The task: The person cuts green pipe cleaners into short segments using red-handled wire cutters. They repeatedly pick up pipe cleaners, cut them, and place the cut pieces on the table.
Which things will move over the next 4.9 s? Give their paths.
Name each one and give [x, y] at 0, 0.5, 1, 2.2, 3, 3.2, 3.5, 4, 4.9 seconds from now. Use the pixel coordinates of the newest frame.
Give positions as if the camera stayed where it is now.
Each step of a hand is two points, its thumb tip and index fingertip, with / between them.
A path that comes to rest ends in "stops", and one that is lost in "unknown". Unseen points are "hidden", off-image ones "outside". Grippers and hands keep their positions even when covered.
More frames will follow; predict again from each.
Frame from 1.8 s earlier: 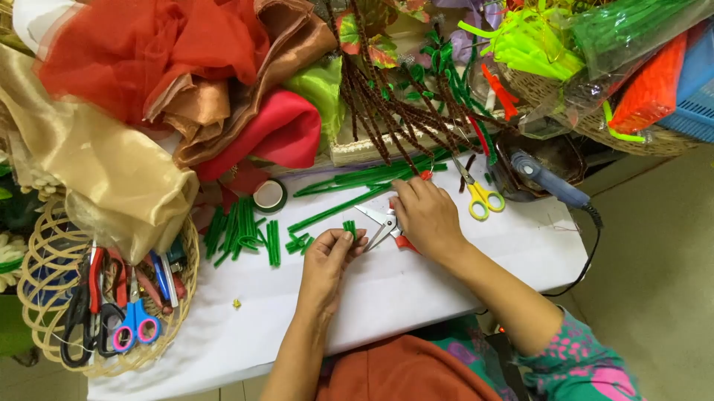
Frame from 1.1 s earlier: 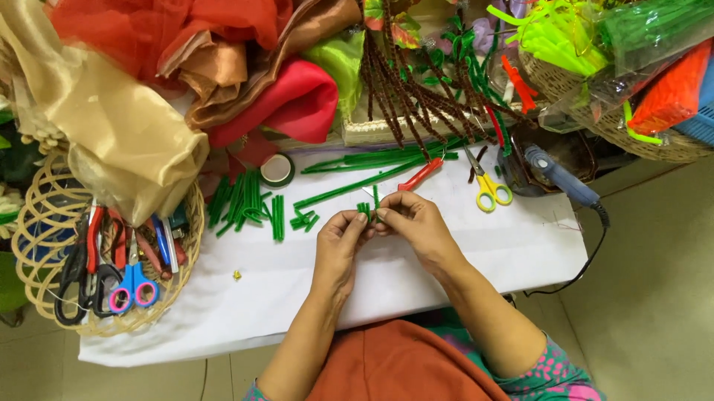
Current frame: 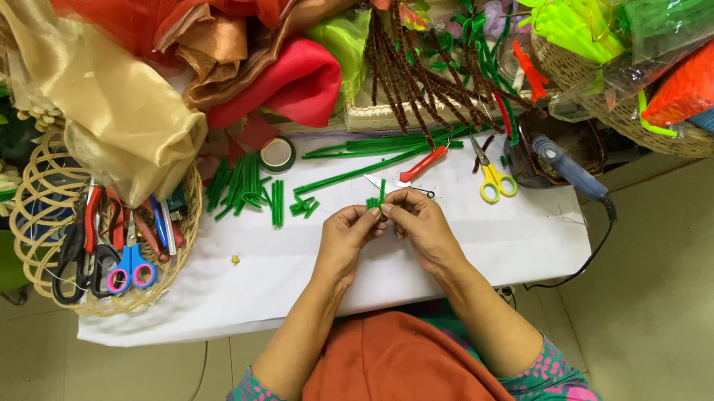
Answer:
red-handled wire cutters: [399, 187] [399, 187] [399, 187] [409, 212] [394, 214] [393, 212] [396, 208] [428, 188] [400, 198]
bunch of short green pipe cleaner pieces: [373, 204] [374, 208] [366, 211] [327, 214] [352, 206] [352, 201] [350, 198] [333, 200] [303, 205]
short green pipe cleaner piece: [383, 192] [384, 195] [380, 198] [354, 200] [370, 195] [369, 193] [371, 194] [379, 190] hidden
left hand: [379, 212]/[381, 216] [380, 216]/[381, 218] [379, 218]/[378, 223] [350, 215]/[350, 219] [365, 215]/[364, 216] [364, 212]/[363, 214] [362, 213]/[362, 213] [376, 199]/[373, 197] [307, 215]/[304, 212]
right hand: [381, 207]/[383, 203] [384, 205]/[384, 206] [381, 205]/[380, 206] [425, 241]/[419, 208] [401, 239]/[410, 233] [398, 235]/[409, 232] [402, 235]/[413, 223] [422, 217]/[438, 191] [394, 227]/[413, 174]

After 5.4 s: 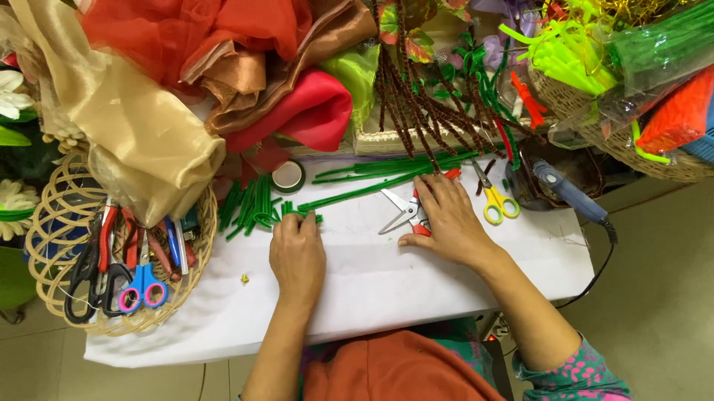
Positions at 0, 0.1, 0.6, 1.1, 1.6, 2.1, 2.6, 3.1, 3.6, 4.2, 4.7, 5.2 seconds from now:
red-handled wire cutters: [412, 209] [429, 200] stops
bunch of short green pipe cleaner pieces: [314, 218] [312, 216] [293, 202] stops
long green pipe cleaner: [380, 186] [380, 186] [380, 186] [380, 186] [380, 186] [363, 174] [395, 157] [397, 151] [371, 175] [391, 153] [394, 151] [396, 160]
long green pipe cleaner: [385, 185] [385, 185] [385, 185] [385, 185] [375, 180] [365, 175] [398, 158] [400, 151] [373, 175] [394, 155] [397, 153] [399, 162]
left hand: [311, 228]/[311, 217] [306, 224]/[308, 213] [302, 221]/[304, 210] [288, 218]/[291, 201] [353, 186]/[356, 173] [311, 165]/[316, 157] [319, 164]/[321, 155] [312, 163]/[312, 152] [300, 158]/[309, 148] [313, 175]/[322, 174] [339, 206]/[340, 200] [308, 213]/[307, 207]
right hand: [399, 242]/[416, 179] [399, 230]/[416, 179] [353, 243]/[346, 226] [319, 226]/[310, 213] [365, 196]/[360, 180] [373, 186]/[366, 179] [351, 199]/[351, 202] [358, 194]/[350, 191] [370, 189]/[373, 189] [386, 178]/[378, 173] [390, 177]/[382, 170] [387, 182]/[380, 175]

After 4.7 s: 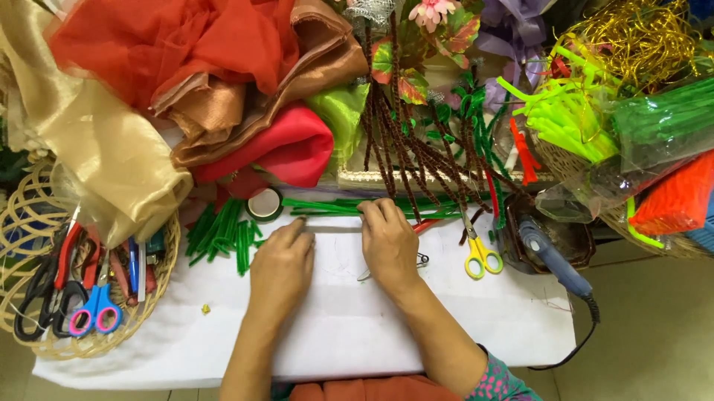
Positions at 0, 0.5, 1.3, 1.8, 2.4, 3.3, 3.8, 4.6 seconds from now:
long green pipe cleaner: [363, 208] [377, 228] [408, 212] [395, 197] [374, 194] [346, 197] [329, 193] [333, 199]
long green pipe cleaner: [366, 211] [361, 217] [365, 216] [369, 214] [376, 215] [385, 223] [386, 230] [408, 252]
left hand: [311, 244]/[313, 237] [278, 249]/[278, 242] [313, 211]/[313, 193] [313, 211]/[319, 199] [315, 209]/[322, 199] [319, 213]/[328, 203] [310, 212]/[316, 206] [320, 215]/[315, 195]
right hand: [368, 219]/[360, 212] [365, 225]/[357, 217] [367, 220]/[359, 213] [375, 217]/[364, 210] [370, 216]/[362, 208] [352, 217]/[350, 213] [367, 210]/[358, 204] [350, 221]/[338, 212]

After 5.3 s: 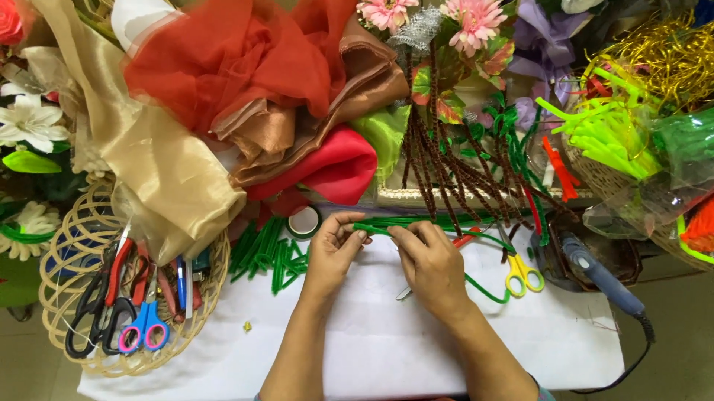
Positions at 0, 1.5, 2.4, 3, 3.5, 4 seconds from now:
long green pipe cleaner: [434, 231] [436, 177] [464, 221] [467, 220] [470, 219] [460, 201]
long green pipe cleaner: [452, 268] [464, 232] stops
left hand: [364, 233]/[362, 215] [350, 228]/[350, 218] [384, 246]/[380, 226] [384, 245]/[376, 225] [388, 249]/[379, 228] [374, 235]/[379, 238]
right hand: [398, 238]/[391, 231] [405, 229]/[399, 211] [394, 239]/[394, 233] [398, 237]/[398, 232] [399, 237]/[400, 233] [392, 242]/[394, 225]

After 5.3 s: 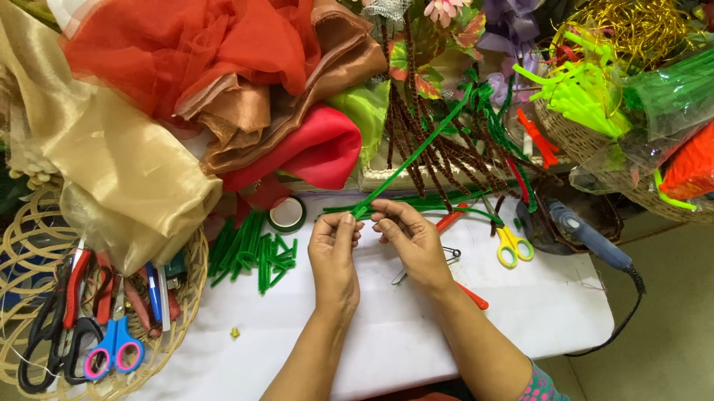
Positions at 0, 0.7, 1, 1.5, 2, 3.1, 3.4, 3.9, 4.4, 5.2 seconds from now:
long green pipe cleaner: [417, 153] [454, 162] [452, 174] [446, 160] [433, 154] [432, 158] [433, 158] [439, 157] [440, 156] [405, 149]
left hand: [351, 216]/[351, 218] [371, 225]/[374, 228] [361, 220]/[373, 226] [374, 227]/[377, 232] [376, 227]/[380, 235] [374, 227]/[380, 233] [374, 228]/[383, 234] [369, 227]/[385, 235] [380, 229]/[385, 232] [364, 225]/[368, 227]
right hand: [381, 220]/[376, 206] [385, 216]/[381, 211] [386, 216]/[383, 209] [386, 214]/[383, 206] [383, 214]/[380, 205] [387, 212]/[386, 219] [388, 211]/[388, 217] [385, 213]/[384, 219] [386, 213]/[385, 219] [430, 309]/[425, 235]

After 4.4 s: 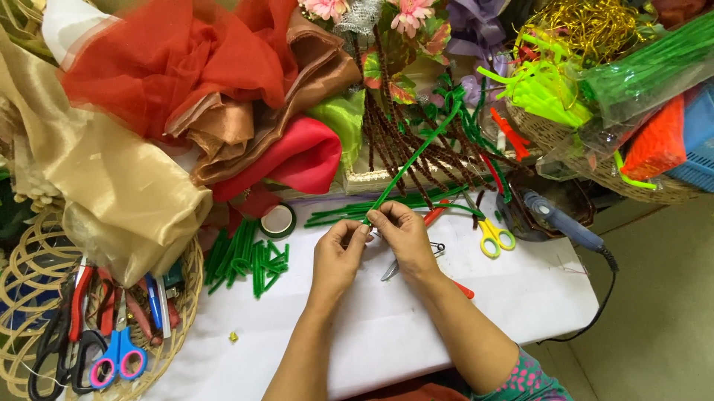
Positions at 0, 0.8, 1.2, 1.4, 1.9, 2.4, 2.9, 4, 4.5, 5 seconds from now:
red-handled wire cutters: [411, 246] [408, 252] [410, 261] [408, 252] [456, 207] [408, 238] [382, 233] [398, 235] [381, 253] [385, 251]
long green pipe cleaner: [416, 155] [382, 151] [390, 148] [362, 132] [385, 148] [405, 164] [412, 166] stops
left hand: [365, 227]/[370, 230] [349, 224]/[353, 226] [346, 221]/[346, 222] [335, 218]/[337, 222] [346, 222]/[346, 228] [355, 228]/[353, 236] [359, 229]/[356, 234] [344, 228]/[344, 229] [342, 219]/[343, 218] [369, 237]/[369, 237]
right hand: [370, 212]/[370, 218] [417, 300]/[408, 230] [422, 290]/[408, 242] [416, 285]/[407, 238] [446, 230]/[437, 207] [403, 267]/[407, 255] [377, 262]/[387, 261] [395, 260]/[405, 254] [364, 283]/[377, 239] [372, 234]/[373, 226]

